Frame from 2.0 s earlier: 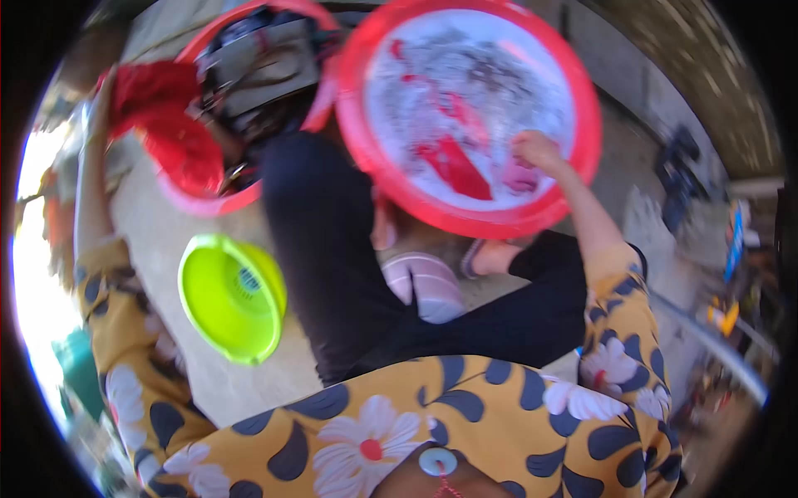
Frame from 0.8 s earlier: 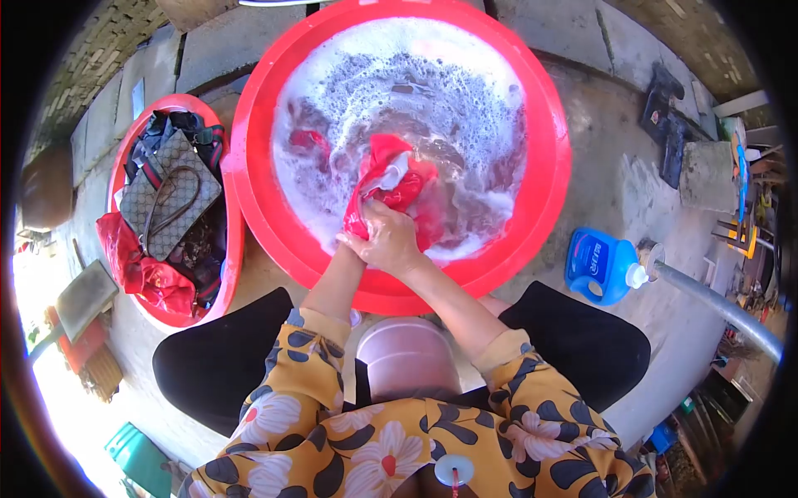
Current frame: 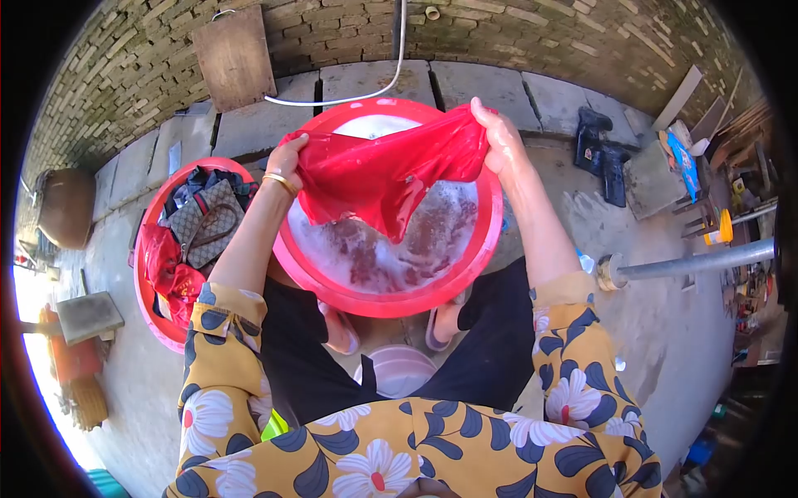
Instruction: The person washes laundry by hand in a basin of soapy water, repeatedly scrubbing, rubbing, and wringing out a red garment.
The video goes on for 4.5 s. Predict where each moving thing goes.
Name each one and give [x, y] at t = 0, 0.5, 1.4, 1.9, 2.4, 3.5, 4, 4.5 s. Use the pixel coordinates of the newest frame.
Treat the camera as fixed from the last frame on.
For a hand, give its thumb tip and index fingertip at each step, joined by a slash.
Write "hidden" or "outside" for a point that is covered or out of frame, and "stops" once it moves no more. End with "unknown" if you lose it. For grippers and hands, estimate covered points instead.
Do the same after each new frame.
red garment with white lettering: [389, 168] [403, 170] [369, 172] [374, 178] [376, 163] [384, 153] [380, 155] [416, 181]
left hand: [308, 135]/[317, 136] [308, 136]/[309, 142] [343, 240]/[340, 232] [344, 206]/[341, 186] [375, 208]/[376, 193] [284, 144]/[292, 145] [254, 135]/[264, 134] [361, 149]/[361, 156]
right hand: [478, 98]/[463, 109] [515, 98]/[509, 102] [386, 235]/[391, 223] [439, 148]/[438, 149] [410, 173]/[422, 157] [489, 123]/[481, 119] [507, 120]/[496, 121] [507, 206]/[504, 206]

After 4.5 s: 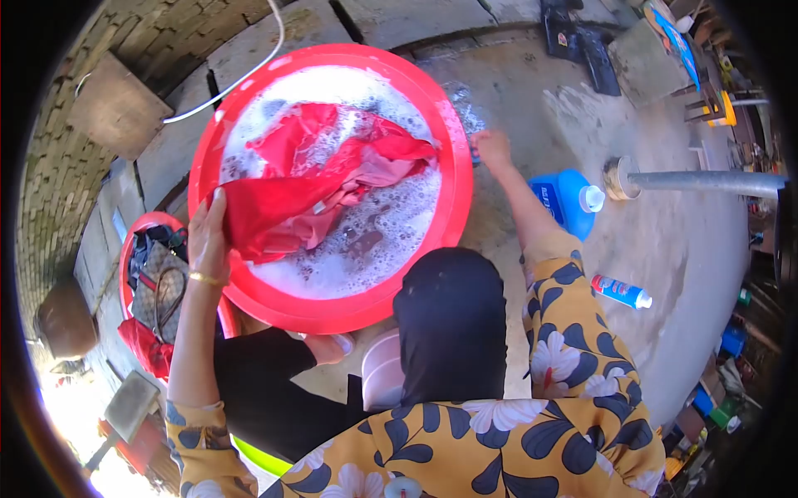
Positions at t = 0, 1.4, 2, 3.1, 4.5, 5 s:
red garment with white lettering: [314, 184] [238, 235] [188, 284] [254, 273] [239, 278] [174, 264]
left hand: [218, 193]/[230, 191] [137, 269]/[146, 259] [106, 293]/[118, 284] [181, 194]/[195, 178] [141, 222]/[169, 199] [100, 231]/[111, 218]
right hand: [471, 141]/[467, 141] [283, 236]/[269, 226] [219, 265]/[199, 244] [148, 206]/[169, 206] [163, 180]/[194, 173] [130, 179]/[126, 186]

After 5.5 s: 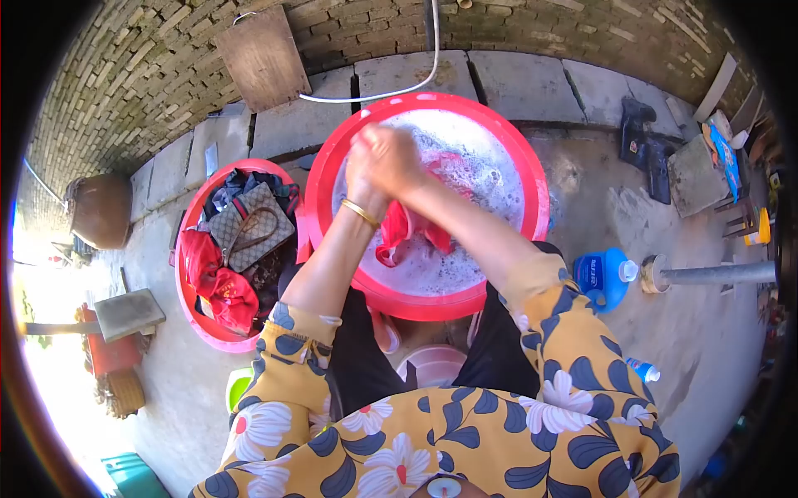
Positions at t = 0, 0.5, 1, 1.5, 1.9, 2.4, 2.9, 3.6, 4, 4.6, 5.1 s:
red garment with white lettering: [414, 218] [421, 197] [402, 189] [419, 193] [424, 195] [428, 198] [392, 195] [410, 229] [401, 193] [408, 218] [415, 213]
left hand: [370, 144]/[384, 139] [359, 146]/[372, 145] [374, 140]/[370, 139] [346, 137]/[369, 132] [361, 136]/[380, 135] [370, 134]/[393, 130] [359, 140]/[352, 145] [365, 137]/[385, 140] [363, 123]/[387, 122] [342, 147]/[365, 136] [368, 137]/[382, 138]
right hand: [354, 147]/[368, 154] [342, 174]/[357, 176] [414, 152]/[413, 143] [328, 177]/[351, 179] [341, 160]/[357, 169] [344, 164]/[361, 168] [431, 163]/[428, 151] [345, 154]/[363, 163] [387, 108]/[394, 133] [333, 172]/[353, 155] [341, 161]/[364, 165]

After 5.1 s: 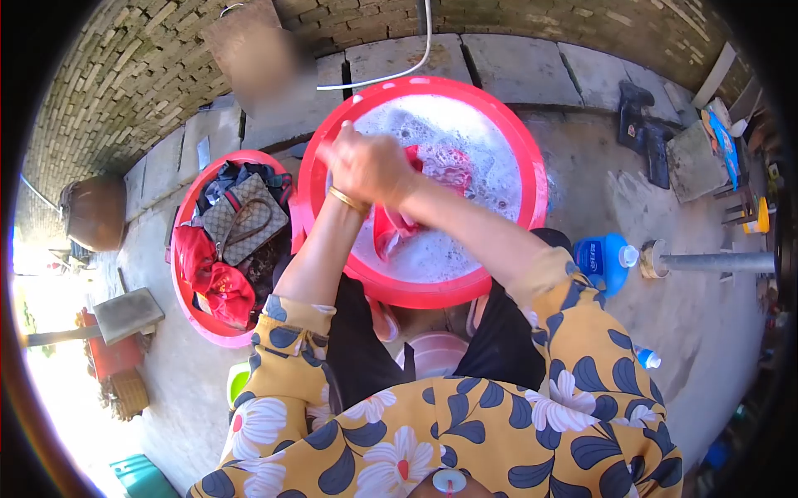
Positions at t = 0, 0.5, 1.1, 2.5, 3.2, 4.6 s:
red garment with white lettering: [409, 199] [413, 191] [391, 157] [413, 194] [391, 163] [445, 211]
left hand: [357, 122]/[373, 122] [378, 119]/[396, 121] [334, 99]/[358, 95] [350, 170]/[348, 166] [331, 88]/[377, 55] [412, 209]/[413, 203]
right hand: [329, 148]/[353, 151] [375, 108]/[392, 125] [421, 95]/[417, 99] [427, 126]/[413, 141] [416, 150]/[403, 132] [468, 180]/[473, 181]

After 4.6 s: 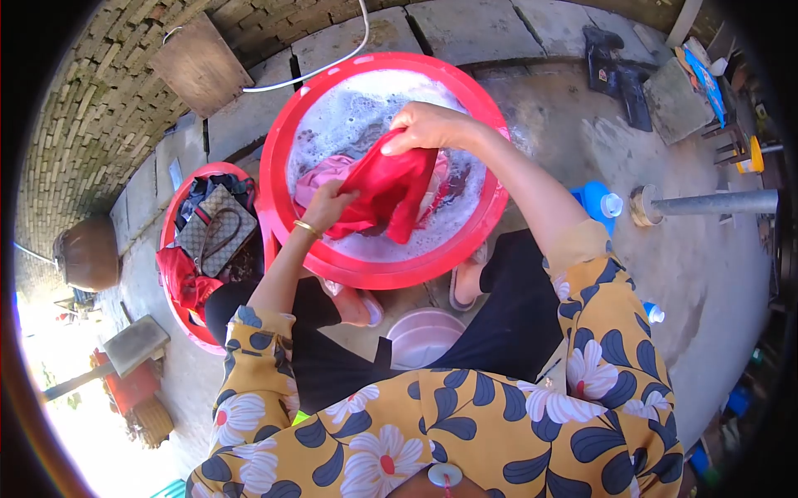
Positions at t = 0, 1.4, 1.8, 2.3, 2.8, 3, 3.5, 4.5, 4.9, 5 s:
red garment with white lettering: [384, 187] [369, 199] [379, 181] [367, 178] [338, 194] [305, 222] [281, 222] [339, 184] [342, 193] [339, 208]
left hand: [356, 191]/[358, 185] [284, 208]/[297, 209] [281, 179]/[295, 184] [279, 180]/[288, 182] [260, 194]/[272, 188] [224, 202]/[240, 195] [204, 192]/[221, 186] [300, 126]/[319, 116] [298, 130]/[316, 124] [292, 133]/[308, 125]
right hand: [392, 151]/[402, 150] [524, 151]/[520, 148] [509, 159]/[514, 162] [513, 154]/[515, 161] [311, 186]/[314, 185] [354, 213]/[359, 215] [355, 216]/[351, 200] [295, 99]/[317, 114] [287, 122]/[302, 128] [274, 141]/[292, 145]

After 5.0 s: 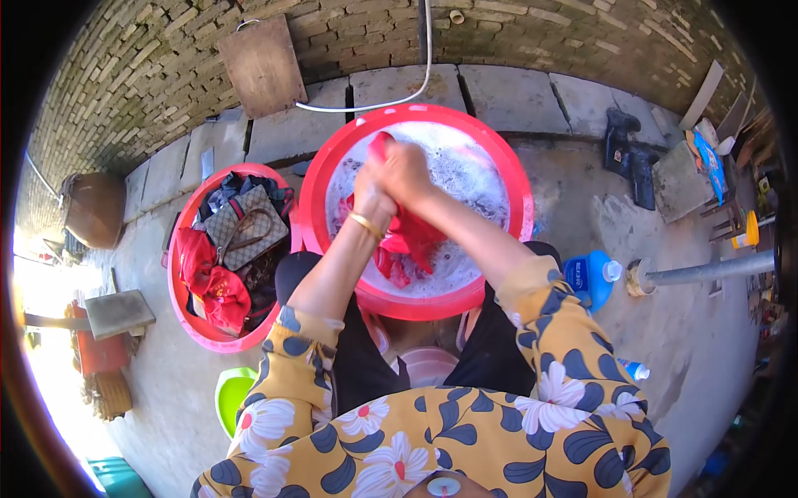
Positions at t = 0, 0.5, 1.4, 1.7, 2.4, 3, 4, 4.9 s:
red garment with white lettering: [404, 230] [400, 217] [376, 196] [402, 225] [403, 235] [400, 208] [412, 206] [375, 186]
left hand: [373, 156]/[389, 153] [355, 173]/[361, 179] [301, 135]/[320, 133] [344, 155]/[368, 142] [362, 159]/[383, 156] [380, 165]/[380, 158] [387, 148]/[405, 145] [346, 129]/[360, 125]
right hand: [370, 156]/[382, 165] [334, 197]/[351, 196] [418, 157]/[409, 154] [329, 182]/[351, 186] [351, 162]/[370, 171] [409, 187]/[401, 178] [381, 133]/[393, 144] [392, 173]/[380, 153]

